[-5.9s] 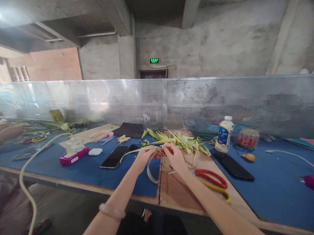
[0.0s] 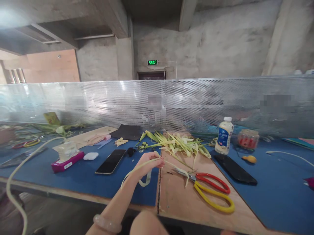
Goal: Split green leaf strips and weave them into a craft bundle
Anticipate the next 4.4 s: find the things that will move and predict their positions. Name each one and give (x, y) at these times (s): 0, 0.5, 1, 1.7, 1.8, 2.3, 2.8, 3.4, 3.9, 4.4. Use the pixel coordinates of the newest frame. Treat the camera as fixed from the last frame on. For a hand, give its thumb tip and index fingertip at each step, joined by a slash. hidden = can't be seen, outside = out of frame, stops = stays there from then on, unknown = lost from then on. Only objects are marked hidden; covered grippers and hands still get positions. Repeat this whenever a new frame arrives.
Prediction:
pale green woven leaf strips: (156, 160) (156, 160) (153, 157) (159, 151) (160, 150) (159, 151) (159, 150) (159, 151) (161, 149) (162, 148)
left hand: (163, 161)/(163, 161) (164, 160)/(164, 162) (162, 146)/(163, 148) (162, 141)/(165, 144) (163, 142)/(166, 143) (160, 142)/(162, 143) (160, 142)/(162, 144) (161, 143)/(162, 146) (163, 143)/(164, 146) (162, 142)/(163, 142)

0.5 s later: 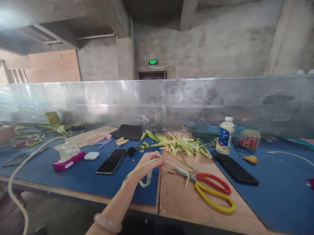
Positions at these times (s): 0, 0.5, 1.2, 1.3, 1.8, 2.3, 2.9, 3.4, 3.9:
pale green woven leaf strips: (156, 160) (153, 157) (159, 150) (160, 150) (160, 150) (159, 150) (159, 151) (162, 148) (163, 148)
left hand: (165, 160)/(164, 162) (163, 146)/(164, 148) (162, 141)/(165, 144) (163, 141)/(166, 143) (160, 141)/(162, 143) (160, 141)/(162, 144) (162, 142)/(163, 146) (163, 142)/(164, 146) (162, 142)/(164, 142)

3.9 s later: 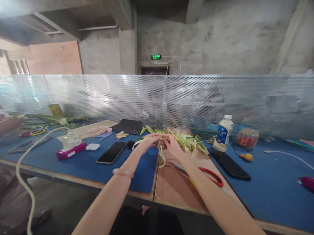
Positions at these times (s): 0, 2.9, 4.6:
right hand: (164, 139)/(163, 138) (164, 140)/(163, 142) (164, 138)/(167, 144)

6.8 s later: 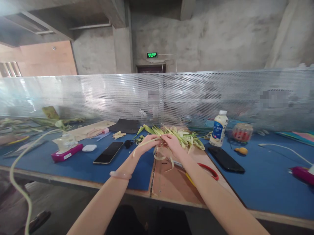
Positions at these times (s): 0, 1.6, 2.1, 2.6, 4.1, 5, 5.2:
left hand: (161, 142)/(162, 144) (158, 136)/(160, 139) (160, 142)/(159, 143) (160, 141)/(160, 142) (159, 140)/(156, 140) (160, 139)/(157, 137) (160, 139)/(158, 135)
right hand: (161, 136)/(160, 138) (164, 134)/(164, 136) (164, 134)/(164, 136) (164, 134)/(165, 137) (159, 143)/(158, 135) (156, 143)/(159, 136) (159, 138)/(158, 134)

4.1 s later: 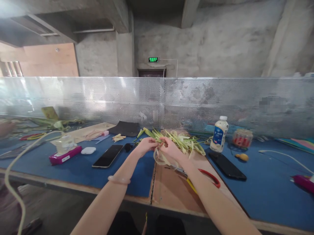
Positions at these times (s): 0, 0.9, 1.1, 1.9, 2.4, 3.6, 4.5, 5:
left hand: (160, 144)/(157, 144) (161, 143)/(158, 140) (161, 143)/(159, 139) (161, 141)/(161, 136) (162, 143)/(163, 138) (161, 142)/(160, 139) (157, 145)/(156, 144) (158, 147)/(158, 146)
right hand: (160, 147)/(159, 139) (157, 147)/(159, 139) (160, 142)/(159, 137) (163, 138)/(160, 137) (163, 138)/(163, 136) (164, 137)/(164, 140) (169, 137)/(166, 139) (166, 145)/(165, 145)

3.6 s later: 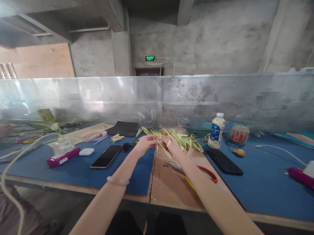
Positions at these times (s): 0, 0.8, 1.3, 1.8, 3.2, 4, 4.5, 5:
left hand: (159, 141)/(158, 137) (155, 144)/(154, 143) (156, 146)/(156, 145) (155, 145)/(154, 144) (160, 149)/(161, 144) (162, 153)/(165, 149) (161, 147)/(162, 143) (161, 147)/(162, 143)
right hand: (162, 136)/(162, 139) (166, 136)/(164, 137) (164, 144)/(163, 144) (169, 136)/(167, 138) (167, 133)/(165, 131) (160, 140)/(160, 145) (167, 139)/(165, 143) (164, 145)/(164, 145)

